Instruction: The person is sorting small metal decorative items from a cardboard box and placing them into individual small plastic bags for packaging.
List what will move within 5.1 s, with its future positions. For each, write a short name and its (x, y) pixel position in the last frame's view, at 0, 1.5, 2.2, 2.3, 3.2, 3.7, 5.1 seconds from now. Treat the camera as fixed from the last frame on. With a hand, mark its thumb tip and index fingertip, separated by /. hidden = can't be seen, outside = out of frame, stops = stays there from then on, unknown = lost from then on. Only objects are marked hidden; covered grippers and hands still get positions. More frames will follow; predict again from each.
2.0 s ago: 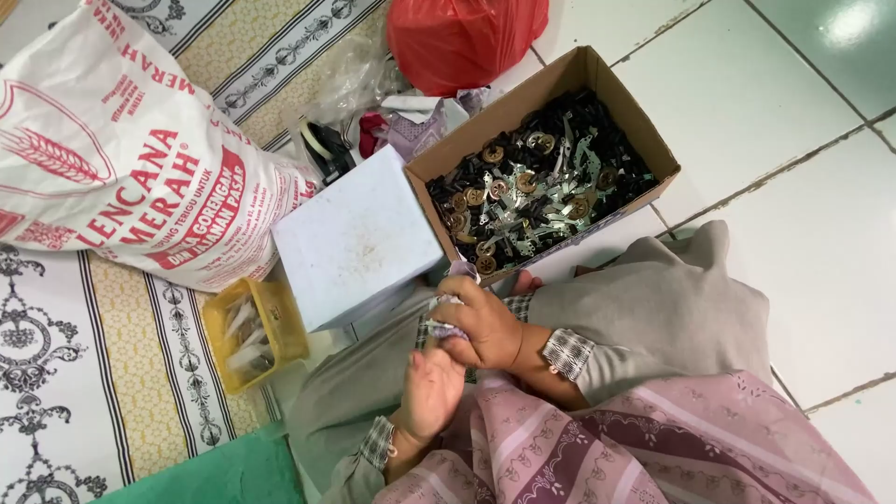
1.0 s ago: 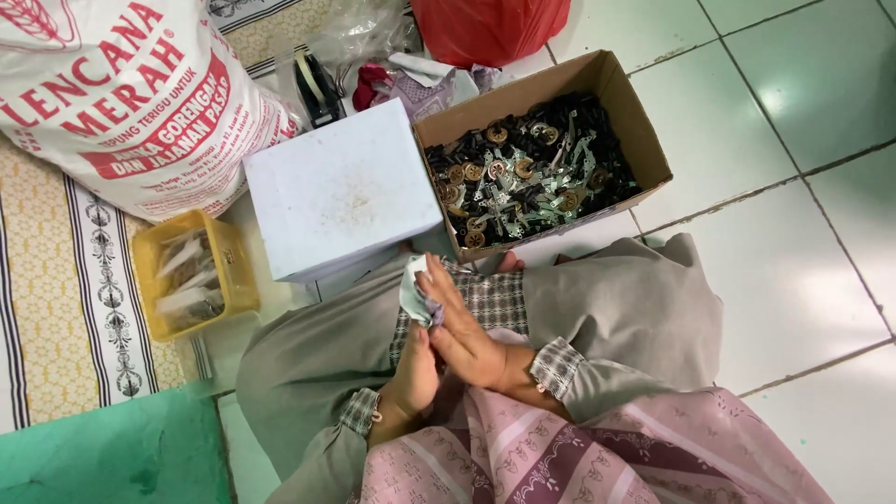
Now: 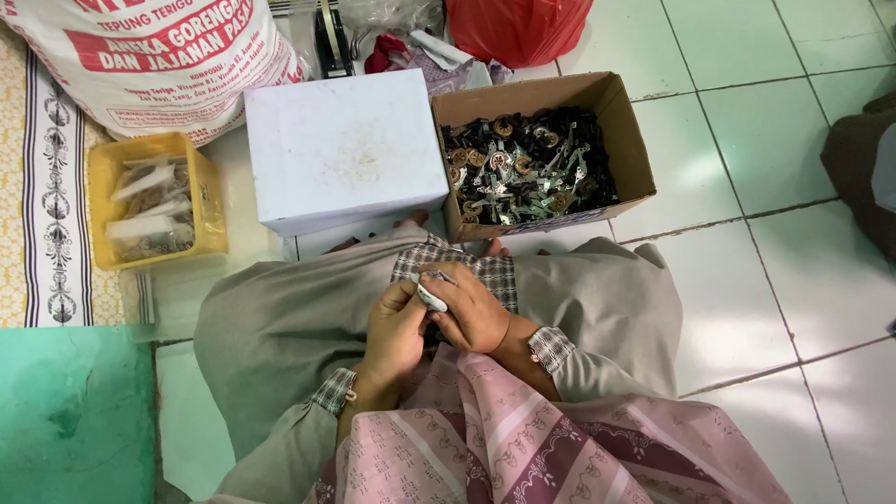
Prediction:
white and lilac cloth rag: (433, 294) (446, 272) (464, 68) (450, 69) stops
left hand: (428, 284)/(430, 302) (437, 289)/(442, 290) (467, 276)/(454, 267) (464, 275)/(452, 278) (469, 274)/(460, 281) (359, 251)/(358, 235) (359, 235)/(347, 208)
right hand: (434, 314)/(420, 273) (452, 261)/(441, 246) (476, 95)/(488, 71) (458, 182)/(458, 179) (478, 278)/(487, 279) (445, 248)/(442, 236) (471, 207)/(468, 191)

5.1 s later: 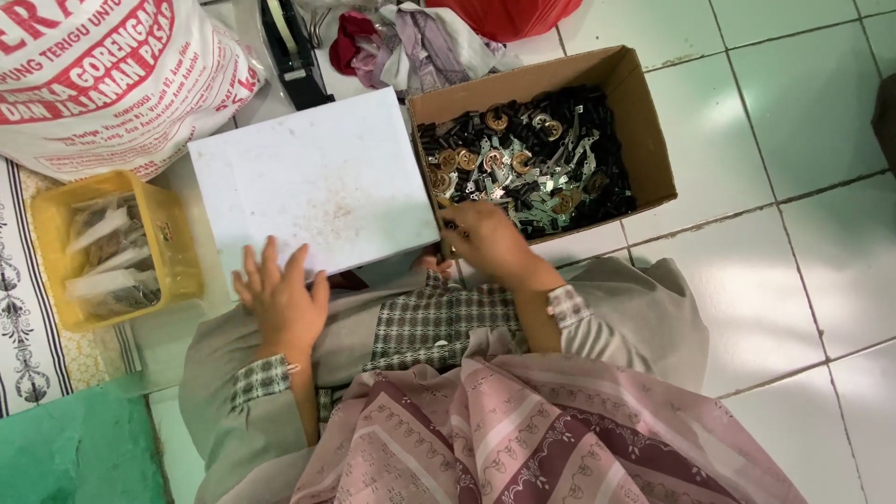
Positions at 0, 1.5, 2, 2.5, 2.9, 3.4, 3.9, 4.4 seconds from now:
flat silver metal piece: hidden (475, 201) (421, 236) (309, 235) (316, 233) (285, 228) stops
left hand: (323, 276)/(304, 248) (466, 220)/(470, 212) (408, 242)/(413, 240) (302, 243)/(295, 237) (311, 239)/(306, 236) (441, 194)/(437, 201) (436, 202)/(430, 211) (430, 198)/(429, 207)
right hand: (446, 232)/(441, 213) (490, 211)/(483, 200) (435, 236)/(434, 226) (320, 233)/(313, 229) (323, 235)/(316, 228) (463, 186)/(460, 181) (461, 191)/(454, 187) (466, 193)/(466, 187)

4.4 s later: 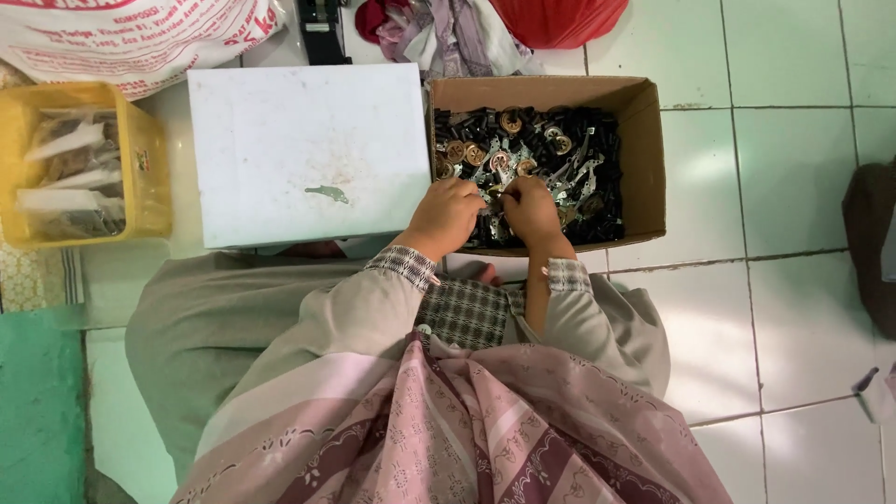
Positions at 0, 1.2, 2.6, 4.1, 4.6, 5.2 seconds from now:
flat silver metal piece: (493, 195) (304, 213) (310, 181) stops
flat silver metal piece: hidden hidden (488, 193) (298, 206) (291, 199) (305, 178)
left hand: (481, 201)/(476, 208) (298, 206)/(302, 202) (474, 200)/(454, 207) (292, 212)/(289, 197) (298, 204)/(296, 190) (332, 222)/(335, 205)
right hand: (506, 199)/(507, 193) (346, 204)/(345, 207) (508, 208)/(503, 200) (336, 199)/(329, 195) (319, 192)/(310, 187) (429, 204)/(419, 197)

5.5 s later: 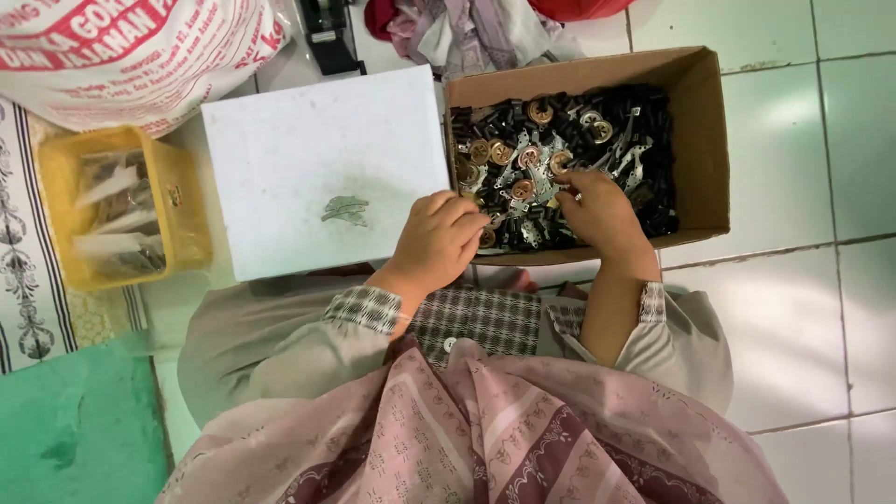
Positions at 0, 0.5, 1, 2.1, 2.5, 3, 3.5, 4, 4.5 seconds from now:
flat silver metal piece: hidden hidden hidden (356, 299) (333, 237) (327, 227) (319, 203) stops
left hand: (483, 226)/(488, 223) (498, 194)/(492, 198) (500, 199)/(504, 196) (354, 299)/(358, 300) (334, 231)/(336, 229) (330, 227)/(339, 224) (356, 234)/(363, 226) (478, 314)/(483, 274) (475, 307)/(483, 276)
right hand: (564, 193)/(559, 178) (560, 187)/(554, 168) (551, 192)/(544, 174) (394, 288)/(384, 285) (373, 217)/(363, 214) (362, 206)/(350, 211) (408, 214)/(391, 214) (493, 191)/(487, 185) (480, 202)/(485, 191)

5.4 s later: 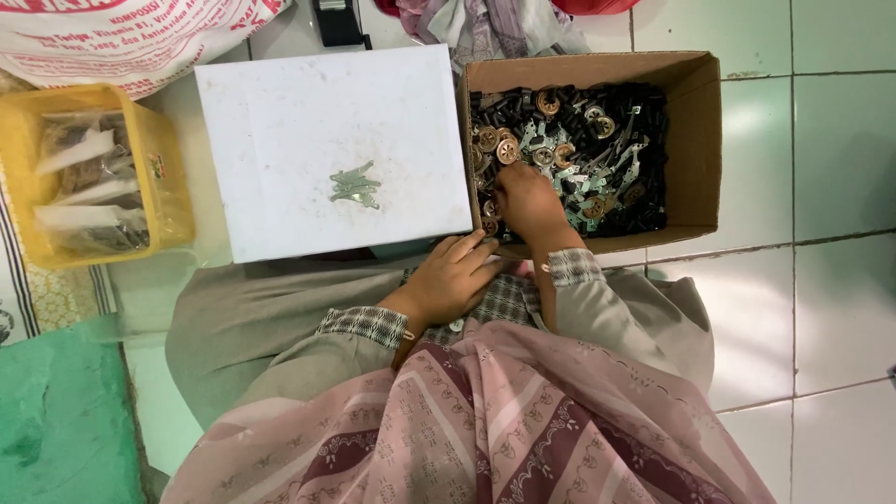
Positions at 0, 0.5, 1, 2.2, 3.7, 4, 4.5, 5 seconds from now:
flat silver metal piece: hidden (469, 257) (331, 207) (335, 172) stops
flat silver metal piece: hidden hidden hidden hidden (547, 187) (548, 189) (523, 211) (400, 200)
left hand: (490, 277)/(503, 260) (460, 251)/(467, 249) (306, 212)/(304, 197) (426, 266)/(433, 255) (519, 199)/(525, 196) (533, 194)/(534, 191) (504, 218)/(509, 212) (320, 214)/(322, 204)
right hand: (499, 193)/(502, 186) (480, 256)/(480, 250) (373, 195)/(366, 192) (565, 216)/(562, 202) (570, 199)/(563, 179) (564, 207)/(559, 190) (543, 217)/(539, 209) (421, 197)/(413, 195)

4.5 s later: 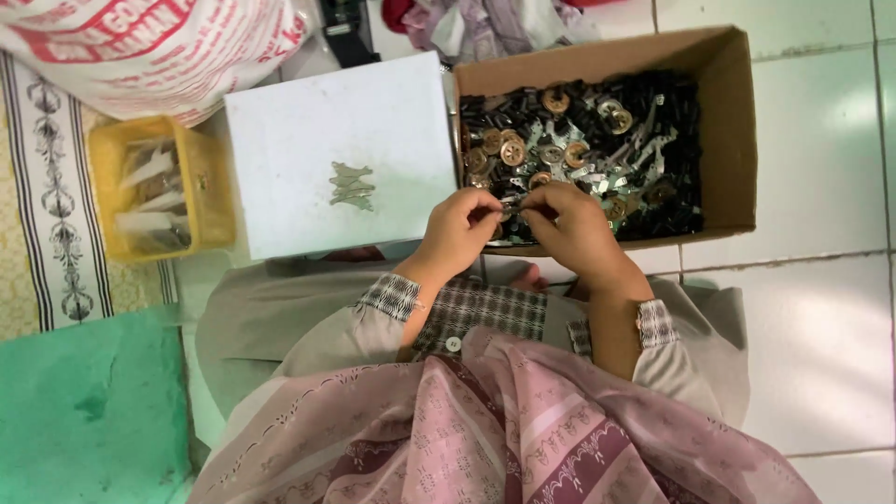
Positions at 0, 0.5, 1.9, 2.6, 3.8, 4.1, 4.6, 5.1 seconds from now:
flat silver metal piece: (510, 206) (391, 199) (329, 152) (329, 152) hidden hidden hidden hidden
flat silver metal piece: hidden hidden hidden (538, 121) (350, 159) (333, 161) (337, 164) (352, 164)
left hand: (496, 215)/(499, 208) (322, 214)/(322, 204) (480, 240)/(481, 206) (484, 243)/(483, 216) (307, 194)/(309, 184) (315, 193)/(313, 167) (326, 189)/(331, 171) (322, 191)/(329, 164)
right hand: (530, 211)/(526, 203) (412, 196)/(403, 194) (531, 111)/(532, 102) (535, 137)/(541, 138) (361, 154)/(352, 153) (354, 154)/(345, 151) (354, 158)/(340, 159) (371, 170)/(357, 157)

